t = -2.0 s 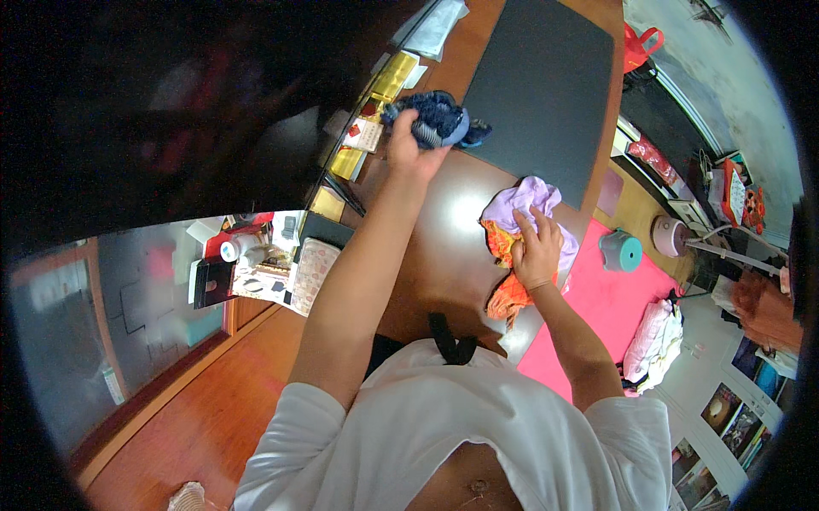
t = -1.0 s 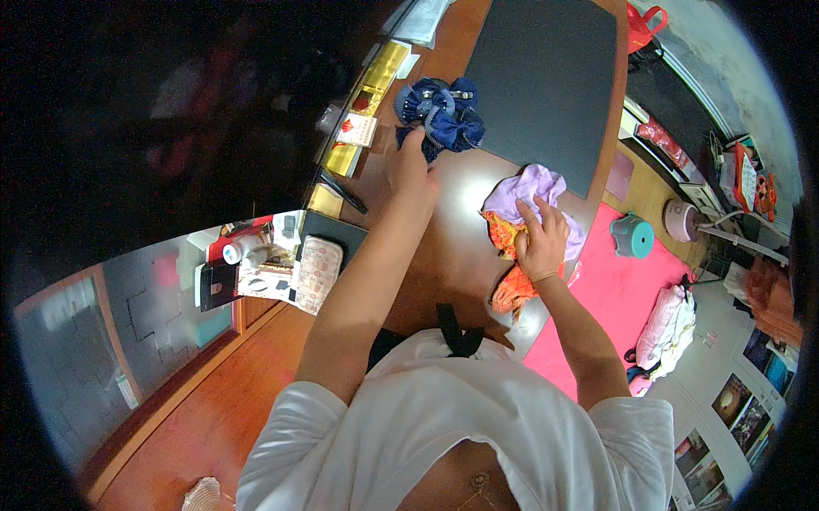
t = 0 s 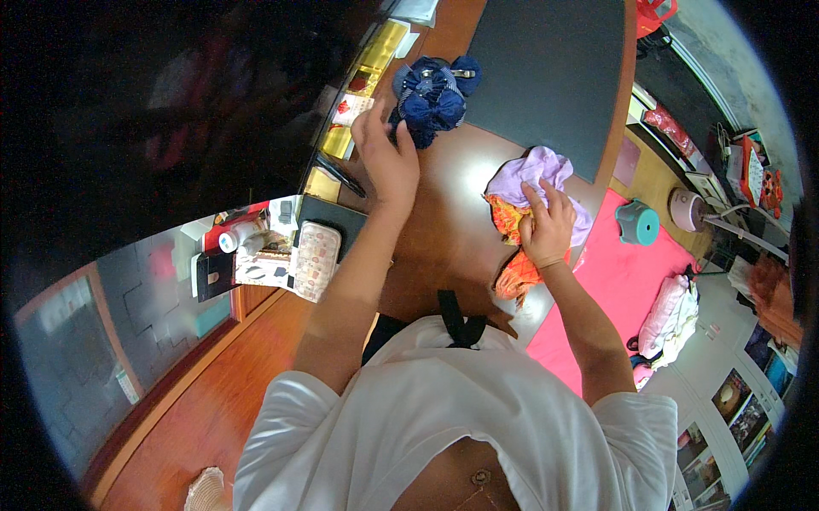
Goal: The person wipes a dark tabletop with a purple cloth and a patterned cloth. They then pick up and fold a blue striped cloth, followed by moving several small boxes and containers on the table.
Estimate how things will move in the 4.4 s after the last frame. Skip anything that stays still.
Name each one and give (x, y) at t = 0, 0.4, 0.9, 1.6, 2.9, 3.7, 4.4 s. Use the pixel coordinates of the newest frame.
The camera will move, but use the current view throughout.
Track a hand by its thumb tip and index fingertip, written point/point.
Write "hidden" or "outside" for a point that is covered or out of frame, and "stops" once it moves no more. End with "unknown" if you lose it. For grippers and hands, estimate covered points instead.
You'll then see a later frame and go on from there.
dark blue striped cloth: (433, 97) (437, 83) (442, 54) (435, 61) stops
purple cloth: (537, 181) (537, 181) (537, 181) (570, 111) (499, 217) (508, 208) (518, 229)
orange patterned cloth: (513, 248) (513, 248) (513, 248) (539, 167) (487, 290) (483, 282) (405, 370)
small flat patterned box: (262, 268) (262, 268) (262, 268) (262, 268) (262, 268) (272, 250) (330, 325)
left hand: (405, 125)/(382, 102) (447, 107)/(396, 77) (472, 90)/(459, 57) (453, 205)/(461, 183) (358, 280)/(342, 260) (287, 255)/(282, 250) (337, 312)/(326, 301)
right hand: (532, 216)/(527, 186) (530, 217)/(527, 188) (531, 218)/(527, 188) (558, 134)/(558, 104) (506, 241)/(493, 218) (504, 232)/(507, 204) (377, 300)/(358, 269)

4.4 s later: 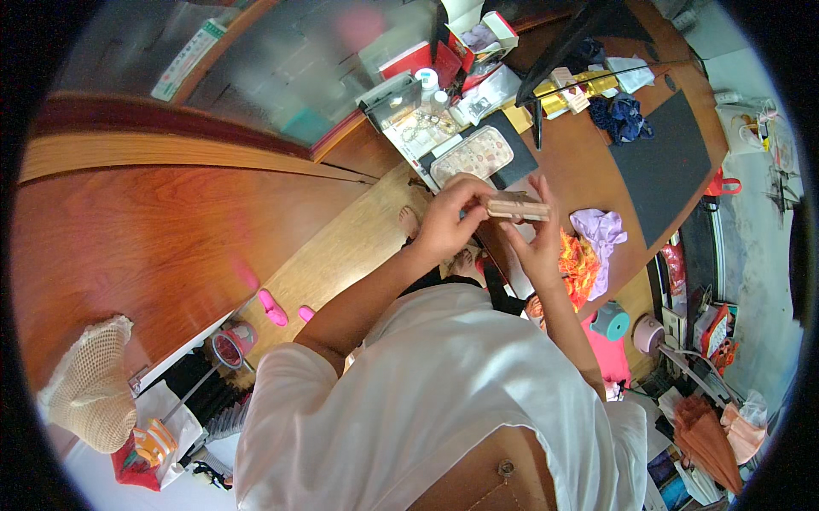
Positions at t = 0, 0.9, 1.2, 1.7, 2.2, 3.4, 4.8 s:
small flat patterned box: (516, 207) (583, 193) (593, 187) (601, 193) stops
black box: (390, 100) (374, 111) (574, 189) (585, 166) (597, 176) stops
slim clear bottle with white cap: (439, 103) (439, 103) (439, 103) (439, 103) (439, 103) (443, 107) (442, 243)
open red and white carton: (476, 41) (476, 41) (476, 41) (476, 41) (476, 41) (479, 40) (546, 205)
left hand: (479, 209)/(488, 191) (398, 139)/(379, 132) (551, 199)/(543, 181) (565, 183)/(555, 171) (578, 193)/(571, 166) (453, 113)/(419, 74) (470, 241)/(457, 196)
right hand: (512, 224)/(529, 189) (577, 200)/(586, 199) (584, 203)/(589, 203) (574, 245)/(583, 232) (569, 243)/(576, 230) (456, 76)/(517, 50) (492, 223)/(553, 190)

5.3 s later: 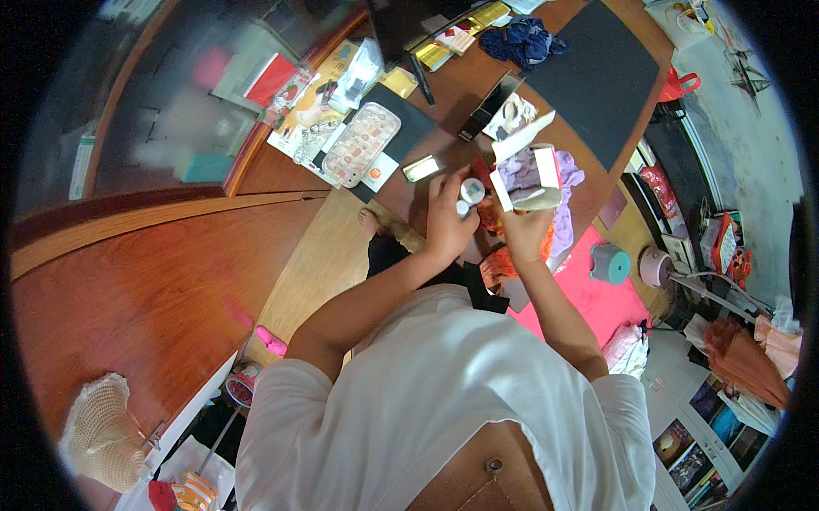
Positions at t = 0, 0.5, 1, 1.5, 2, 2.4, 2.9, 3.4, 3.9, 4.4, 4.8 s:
purple cloth: (563, 198) (563, 198) (563, 198) (563, 198) (563, 198) (563, 198) (563, 198) (563, 198) (563, 198) (561, 183) (611, 216)
slim clear bottle with white cap: (462, 208) (453, 200) (437, 185) stops
red and clear packet: (278, 87) (278, 87) (278, 87) (278, 87) (278, 87) (291, 88) (303, 113) (413, 212) (500, 224) (492, 218) (487, 225)
left hand: (473, 208)/(466, 167) (475, 205)/(457, 156) (461, 224)/(432, 166) (441, 199)/(452, 167) (315, 153)/(301, 129) (296, 123)/(272, 113) (283, 144)/(280, 123) (367, 217)/(373, 186) (461, 252)/(473, 244) (466, 250)/(485, 238) (455, 241)/(478, 221)
right hand: (490, 194)/(528, 179) (499, 188)/(541, 172) (511, 236)/(527, 220) (443, 215)/(437, 201) (368, 145)/(361, 116) (322, 91)/(324, 53) (329, 113)/(318, 91) (434, 235)/(441, 220) (517, 249)/(527, 235) (556, 193)/(575, 184) (624, 231)/(640, 203)

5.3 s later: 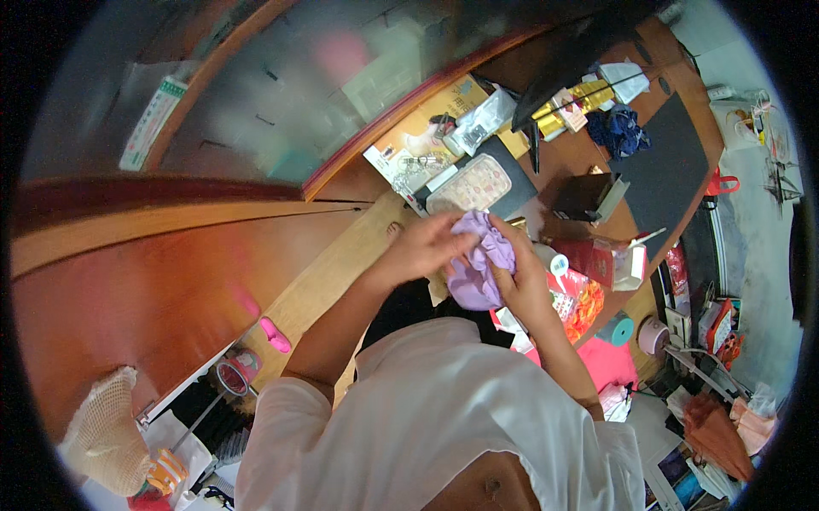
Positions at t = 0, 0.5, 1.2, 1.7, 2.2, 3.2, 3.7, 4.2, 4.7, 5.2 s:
purple cloth: (477, 261) (474, 231) (479, 228) (494, 237) (499, 240) (485, 243) (493, 249) stops
bunch of bead bracelets: (420, 167) (420, 167) (420, 167) (420, 167) (420, 167) (426, 160) stops
left hand: (467, 229)/(470, 226) (480, 149)/(463, 119) (478, 147)/(464, 123) (462, 129)/(453, 117) (435, 137)/(431, 121) (410, 168)/(405, 159) (413, 150)/(413, 146) (419, 145)/(415, 140) (430, 156)/(425, 147) (419, 151)/(426, 148)
right hand: (490, 263)/(495, 221) (485, 259)/(493, 227) (486, 263)/(494, 229) (493, 268)/(504, 235) (496, 266)/(506, 234) (489, 265)/(496, 231) stops

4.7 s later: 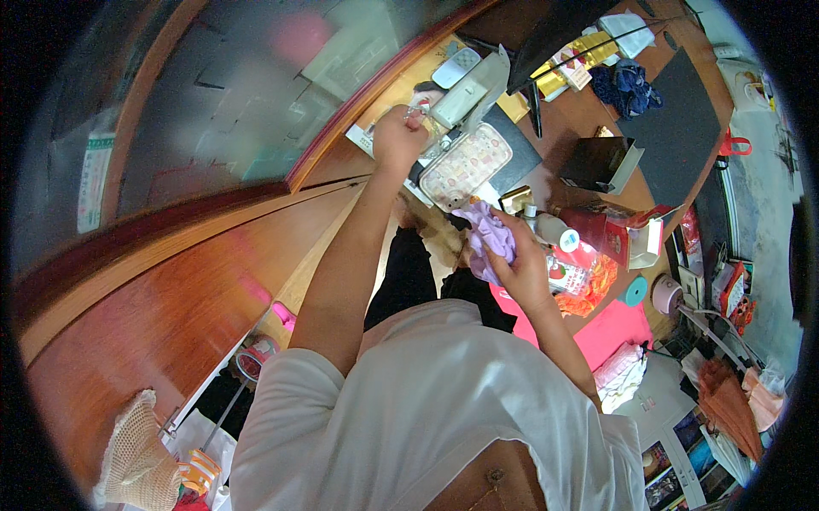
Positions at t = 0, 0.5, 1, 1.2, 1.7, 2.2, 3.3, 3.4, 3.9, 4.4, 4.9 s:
purple cloth: (488, 239) (490, 238) (489, 240) (487, 247) (488, 247) (486, 247) (502, 243) (502, 246) (496, 245) (504, 245) (510, 244)
clear plastic bag with white case: (470, 93) (470, 93) (470, 93) (470, 93) (470, 93) (470, 93) (470, 93) (470, 93) (479, 90) (459, 90) (547, 163)
bunch of bead bracelets: (421, 123) (416, 130) (489, 149) (530, 152) (535, 139) stops
small light blue oblong case: (456, 69) (456, 69) (456, 69) (456, 69) (456, 69) (454, 69) (535, 172) (537, 178) (537, 178) (537, 178) hidden
left hand: (422, 126)/(415, 117) (407, 123)/(415, 119) (487, 126)/(494, 124) (523, 152)/(520, 142) (418, 102)/(413, 98) (439, 83)/(430, 69) (516, 169)/(504, 149) (493, 134)/(474, 115) (477, 107)/(452, 92) (447, 117)/(442, 106) (521, 171)/(518, 146)
right hand: (490, 250)/(496, 212) (493, 246)/(500, 211) (494, 253)/(501, 215) (489, 259)/(495, 223) (491, 261)/(497, 225) (488, 261)/(495, 223) (509, 252)/(524, 218) (509, 254)/(523, 221) (497, 254)/(514, 220) (508, 254)/(523, 221) (513, 257)/(533, 221)

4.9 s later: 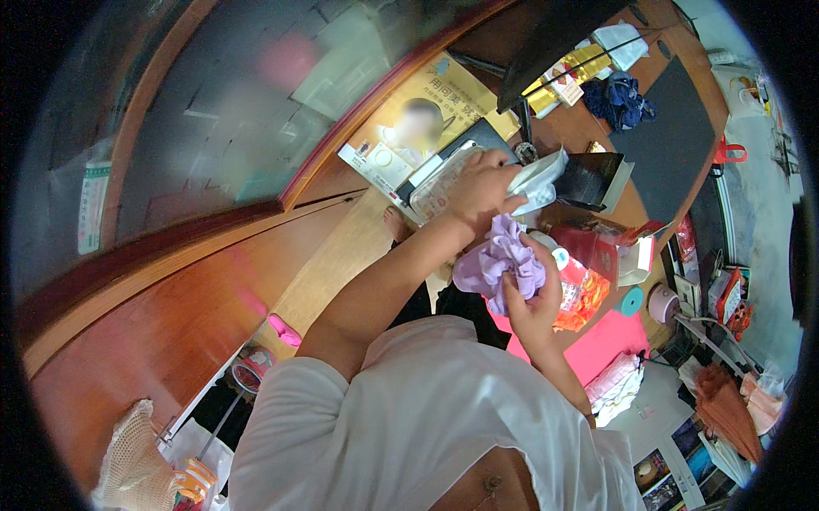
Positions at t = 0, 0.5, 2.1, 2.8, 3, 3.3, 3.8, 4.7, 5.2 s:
purple cloth: (499, 263) (489, 258) (407, 131) (385, 133) (421, 99) (415, 123) (427, 99) (366, 148) (412, 117)
clear plastic bag with white case: (535, 183) (517, 173) stops
left hand: (511, 188)/(508, 162) (443, 138)/(434, 129) (375, 169)/(388, 159) (346, 175)/(354, 170) (351, 175)/(358, 169) (350, 175)/(356, 166) (361, 177)/(364, 170) (382, 180)/(380, 173) (389, 182)/(391, 178)
right hand: (502, 275)/(522, 240) (494, 267)/(511, 230) (430, 151)/(419, 116) (400, 151)/(390, 134) (430, 127)/(425, 103) (430, 126)/(420, 112) (428, 114)/(429, 101) (378, 160)/(368, 147) (423, 127)/(415, 106)

